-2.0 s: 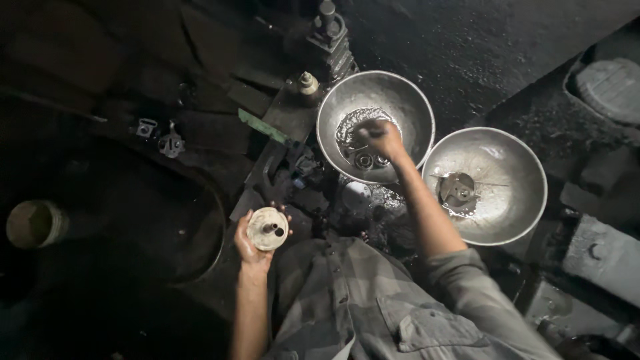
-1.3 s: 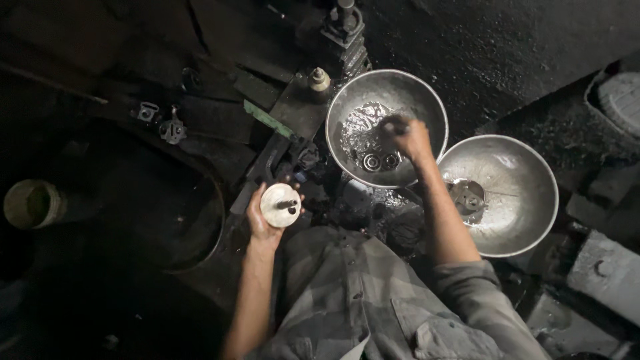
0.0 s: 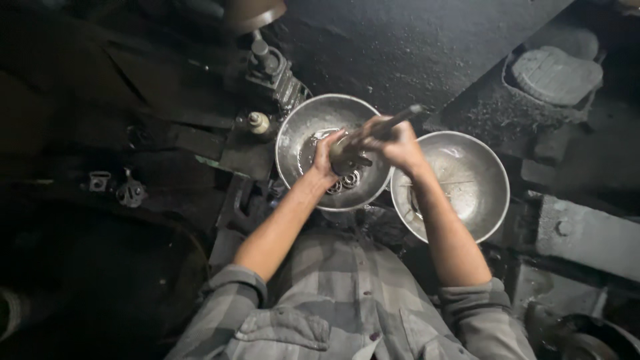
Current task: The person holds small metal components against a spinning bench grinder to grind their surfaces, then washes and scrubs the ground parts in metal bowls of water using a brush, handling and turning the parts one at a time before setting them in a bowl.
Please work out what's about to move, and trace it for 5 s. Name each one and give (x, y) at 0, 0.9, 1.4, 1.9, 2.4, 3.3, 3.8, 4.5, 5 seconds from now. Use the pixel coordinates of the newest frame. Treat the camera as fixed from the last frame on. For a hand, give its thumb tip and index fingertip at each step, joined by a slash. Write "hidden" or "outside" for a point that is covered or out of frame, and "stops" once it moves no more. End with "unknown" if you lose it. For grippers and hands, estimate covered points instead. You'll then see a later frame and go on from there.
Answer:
dark-handled cleaning brush: (378, 129) (354, 168) (378, 142) (369, 181) (385, 188) (419, 176) (408, 171) (363, 176) (363, 176)
round metal disc with shaft: (343, 156) (327, 147) (338, 159) (336, 147) (334, 151) (340, 169) (342, 172) (335, 164) (412, 203)
left hand: (341, 128)/(366, 132) (314, 121)/(336, 114) (326, 129)/(355, 129) (316, 127)/(337, 113) (312, 135)/(334, 120) (344, 145)/(345, 145) (350, 155)/(334, 150) (324, 142)/(335, 146) (418, 193)/(414, 185)
right hand: (372, 136)/(373, 128) (343, 172)/(342, 164) (370, 149)/(373, 145) (362, 180)/(359, 174) (379, 185)/(375, 176) (397, 170)/(404, 165) (387, 166)/(394, 164) (391, 193)/(404, 172) (461, 250)/(462, 246)

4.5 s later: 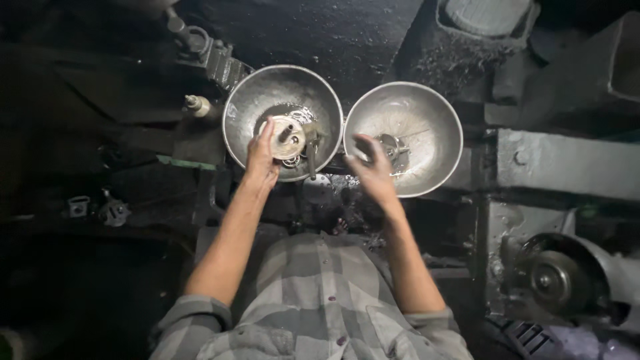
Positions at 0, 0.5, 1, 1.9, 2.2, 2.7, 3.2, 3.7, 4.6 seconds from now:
dark-handled cleaning brush: (312, 145) (312, 145) (312, 145) (312, 145) (312, 145) (308, 141) (329, 135) (377, 165) (395, 115)
round metal disc with shaft: (284, 137) (369, 164) (379, 161) stops
small steel ball bearing: (291, 160) (291, 160) (291, 160) (266, 89) (279, 142) (288, 132) (266, 135) (292, 141) (292, 152)
left hand: (270, 118)/(284, 120) (377, 153)/(373, 147) (340, 152)/(345, 144) (271, 105)/(262, 96) (297, 145)/(288, 134) (293, 134)/(288, 132) (265, 138)/(266, 136) (294, 144)/(295, 141) (290, 154)/(293, 155)
right hand: (347, 157)/(356, 134) (426, 201)/(426, 196) (422, 196)/(421, 191) (406, 194)/(404, 190) (395, 190)/(393, 186) (314, 182)/(298, 157) (338, 138)/(334, 130) (379, 177)/(368, 159) (385, 121)/(394, 114)

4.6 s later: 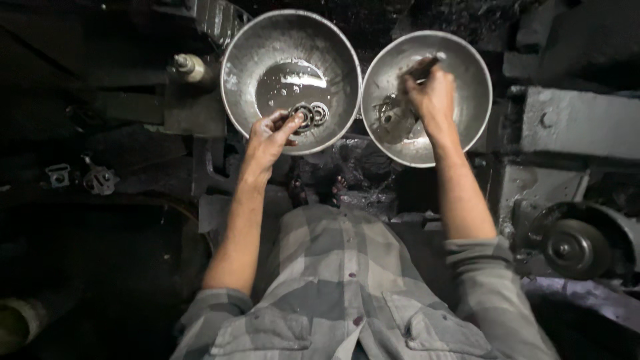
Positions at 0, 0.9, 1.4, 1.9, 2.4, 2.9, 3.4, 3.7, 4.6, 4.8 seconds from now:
dark-handled cleaning brush: (420, 70) (420, 69) (418, 90) (431, 69) (370, 87) (299, 141) stops
small steel ball bearing: (302, 117) (290, 121) (277, 99) (282, 113) (282, 109) (277, 109) (341, 143) (447, 228) (509, 252) (507, 248)
left hand: (299, 118)/(301, 118) (290, 123)/(290, 128) (274, 103)/(277, 102) (278, 116)/(282, 113) (278, 115)/(283, 115) (269, 120)/(276, 115) (343, 145)/(347, 144) (444, 231)/(443, 225) (514, 257)/(506, 262) (510, 252)/(503, 257)
right hand: (403, 76)/(413, 66) (408, 83)/(413, 69) (407, 102)/(415, 83) (419, 65)/(437, 56) (367, 84)/(368, 75) (343, 153)/(334, 132) (402, 208)/(400, 195) (453, 244)/(462, 221) (517, 265)/(510, 255) (511, 261)/(506, 253)

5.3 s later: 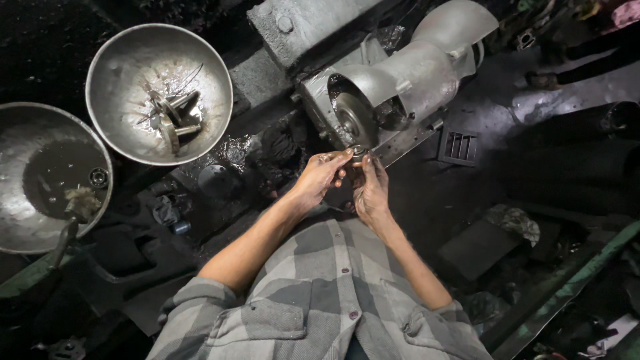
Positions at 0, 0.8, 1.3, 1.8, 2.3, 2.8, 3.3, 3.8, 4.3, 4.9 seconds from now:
small steel ball bearing: (358, 153) (363, 160) (371, 161) (371, 157) (370, 157) (370, 156) (371, 161) (382, 162) (364, 150) (382, 153)
left hand: (349, 152)/(355, 159) (354, 164)/(362, 166) (360, 164)/(366, 160) (361, 162)/(364, 157) (361, 161)/(363, 153) (360, 160)/(364, 155) (361, 163)/(366, 159) (373, 170)/(378, 164) (361, 158)/(365, 154) (372, 159)/(375, 159)
right hand: (368, 159)/(361, 161) (377, 165)/(366, 161) (387, 160)/(372, 156) (386, 155)/(375, 152) (385, 152)/(376, 148) (384, 152)/(374, 149) (383, 157)/(373, 153) (385, 169)/(387, 157) (369, 154)/(367, 151) (382, 159)/(380, 150)

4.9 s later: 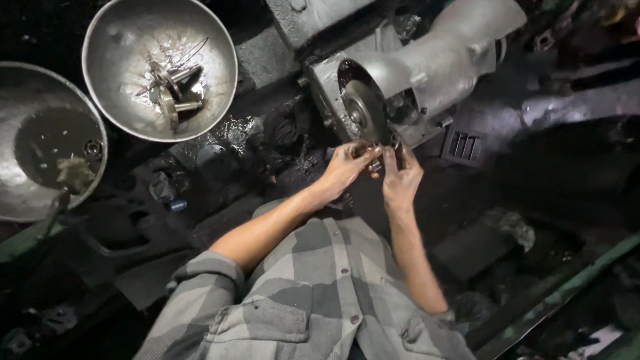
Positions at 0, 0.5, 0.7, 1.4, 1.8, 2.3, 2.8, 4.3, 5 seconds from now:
small steel ball bearing: (388, 146) (364, 155) (374, 166) (367, 144) (368, 137) (374, 160) (362, 137) (366, 139) (374, 148)
left hand: (377, 151)/(380, 151) (357, 163)/(361, 166) (364, 170)/(364, 173) (358, 150)/(364, 152) (361, 140)/(368, 143) (365, 164)/(368, 166) (355, 144)/(363, 147) (362, 142)/(370, 145) (366, 144)/(373, 147)
right hand: (387, 152)/(387, 143) (372, 158)/(368, 151) (384, 164)/(382, 155) (370, 152)/(370, 146) (373, 141)/(375, 136) (380, 161)/(379, 153) (365, 144)/(365, 142) (370, 144)/(371, 142) (378, 150)/(380, 144)

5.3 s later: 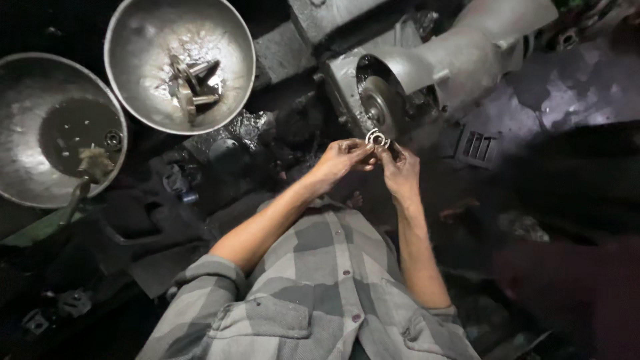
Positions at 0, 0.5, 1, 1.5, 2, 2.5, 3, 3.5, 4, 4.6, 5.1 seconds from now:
small steel ball bearing: (377, 140) (389, 144) (380, 162) (379, 134) (397, 147) (382, 144) (394, 142) (383, 171) (385, 149) stops
left hand: (369, 146)/(374, 148) (381, 144)/(386, 148) (371, 163)/(375, 166) (373, 141)/(379, 146) (385, 149)/(392, 151) (372, 152)/(376, 152) (383, 141)/(390, 143) (366, 160)/(376, 172) (373, 151)/(378, 153) (374, 141)/(381, 146) (372, 147)/(379, 152)
right hand: (379, 151)/(375, 149) (390, 148)/(392, 142) (387, 163)/(384, 155) (381, 143)/(379, 141) (395, 157)/(396, 149) (390, 152)/(383, 147) (395, 145)/(396, 138) (395, 172)/(386, 159) (389, 158)/(392, 145) (390, 150)/(387, 143) (391, 155)/(388, 148)

